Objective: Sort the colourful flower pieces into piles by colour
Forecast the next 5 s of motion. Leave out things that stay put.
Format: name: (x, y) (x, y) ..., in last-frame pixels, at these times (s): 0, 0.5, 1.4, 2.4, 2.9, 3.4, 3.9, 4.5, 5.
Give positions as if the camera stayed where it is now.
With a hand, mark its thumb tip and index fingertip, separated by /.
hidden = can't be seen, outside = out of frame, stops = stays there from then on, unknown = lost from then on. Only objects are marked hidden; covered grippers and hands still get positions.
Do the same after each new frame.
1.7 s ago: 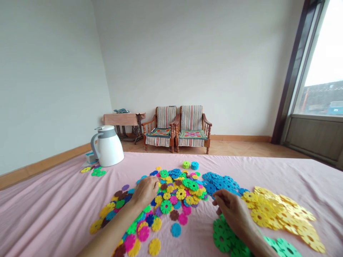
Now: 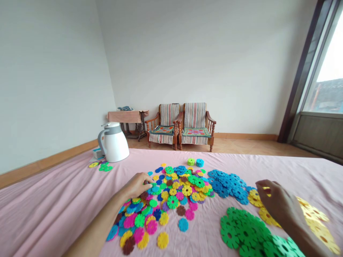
green flower piece: (155, 190) (182, 198) hidden hidden hidden hidden hidden hidden hidden
green flower piece: (173, 203) (173, 203) (173, 203) (173, 203) (173, 203) (173, 203) (183, 197) hidden hidden
left hand: (152, 186)/(154, 186) (182, 197)/(181, 197) (155, 198)/(159, 191) (154, 183)/(155, 184) (215, 230)/(216, 229) (169, 208)/(173, 200) (181, 191)/(182, 198) (196, 225)/(201, 209) (150, 202)/(156, 203)

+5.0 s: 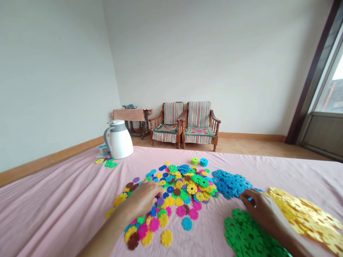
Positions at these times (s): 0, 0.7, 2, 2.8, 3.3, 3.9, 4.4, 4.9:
green flower piece: hidden hidden hidden (175, 181) (200, 193) (233, 196) hidden hidden
green flower piece: hidden hidden hidden hidden hidden (181, 181) (181, 182) (194, 191)
left hand: (154, 199)/(160, 200) (154, 192)/(160, 190) (168, 184)/(170, 179) (174, 182)/(179, 178) (197, 193)/(198, 187) (183, 184)/(186, 176) (177, 185)/(179, 181) (180, 179)/(183, 179)
right hand: (241, 197)/(241, 202) (240, 198)/(240, 204) (239, 197)/(239, 204) (238, 197)/(237, 204) (222, 199)/(217, 197) (234, 193)/(230, 195) (240, 195)/(239, 203) (234, 197)/(233, 204)

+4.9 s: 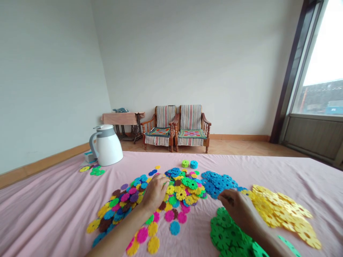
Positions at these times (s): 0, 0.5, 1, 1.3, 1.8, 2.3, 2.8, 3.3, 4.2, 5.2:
green flower piece: (183, 194) (201, 206) hidden hidden hidden hidden hidden hidden hidden hidden
yellow flower piece: (170, 190) (170, 190) (170, 190) (172, 190) (202, 209) (257, 185) hidden hidden hidden hidden
yellow flower piece: (181, 194) (181, 194) (181, 194) (181, 194) (181, 194) (181, 194) (182, 193) (194, 202) hidden hidden
left hand: (169, 183)/(172, 184) (195, 199)/(194, 202) (171, 195)/(173, 189) (172, 188)/(177, 189) (199, 214)/(202, 203) (181, 201)/(184, 193) (182, 200)/(184, 199) (189, 197)/(190, 204) (186, 208)/(180, 190) (162, 187)/(163, 182)
right hand: (220, 197)/(220, 204) (207, 204)/(205, 207) (220, 198)/(221, 205) (215, 200)/(214, 208) (207, 204)/(207, 209) (262, 182)/(262, 185) (242, 185)/(240, 185) (211, 199)/(206, 198) (240, 187)/(238, 189) (231, 190)/(230, 193)

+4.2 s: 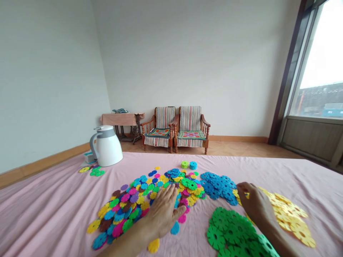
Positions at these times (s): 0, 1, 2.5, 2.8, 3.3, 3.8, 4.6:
yellow flower piece: hidden hidden (197, 213) (234, 190) (242, 192) hidden hidden
green flower piece: hidden hidden hidden (170, 191) (168, 191) (179, 204) (207, 235)
left hand: (185, 209)/(180, 190) (161, 188)/(163, 183) (196, 207)/(194, 203) (165, 187)/(168, 187) (170, 195)/(172, 188) (167, 185)/(165, 194) (187, 192)/(193, 191)
right hand: (239, 188)/(237, 189) (230, 190)/(229, 194) (199, 208)/(199, 210) (234, 186)/(232, 186) (254, 183)/(253, 181) (232, 190)/(229, 190) (229, 192)/(227, 194)

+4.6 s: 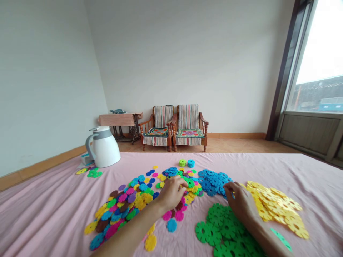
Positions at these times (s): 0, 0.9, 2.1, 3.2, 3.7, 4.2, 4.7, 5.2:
green flower piece: (190, 183) (190, 192) (200, 220) (200, 220) (200, 220) (200, 220) hidden hidden
green flower piece: hidden hidden hidden (178, 182) (178, 184) (195, 191) (204, 211) (204, 211)
left hand: (184, 190)/(190, 189) (187, 187)/(189, 190) (192, 190)/(194, 185) (181, 184)/(184, 182) (179, 186)/(179, 184) (191, 184)/(192, 190) (190, 192)/(195, 186) (152, 197)/(159, 197)

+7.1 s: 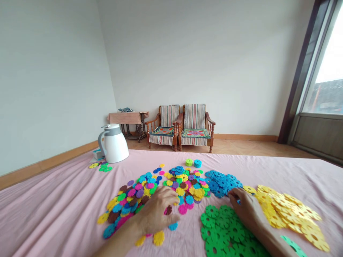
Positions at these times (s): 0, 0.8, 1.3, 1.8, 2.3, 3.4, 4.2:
left hand: (179, 214)/(180, 205) (168, 192)/(172, 191) (200, 202)/(205, 195) (177, 201)/(185, 195) (156, 186)/(159, 185) (164, 189)/(169, 187) (181, 181)/(183, 179)

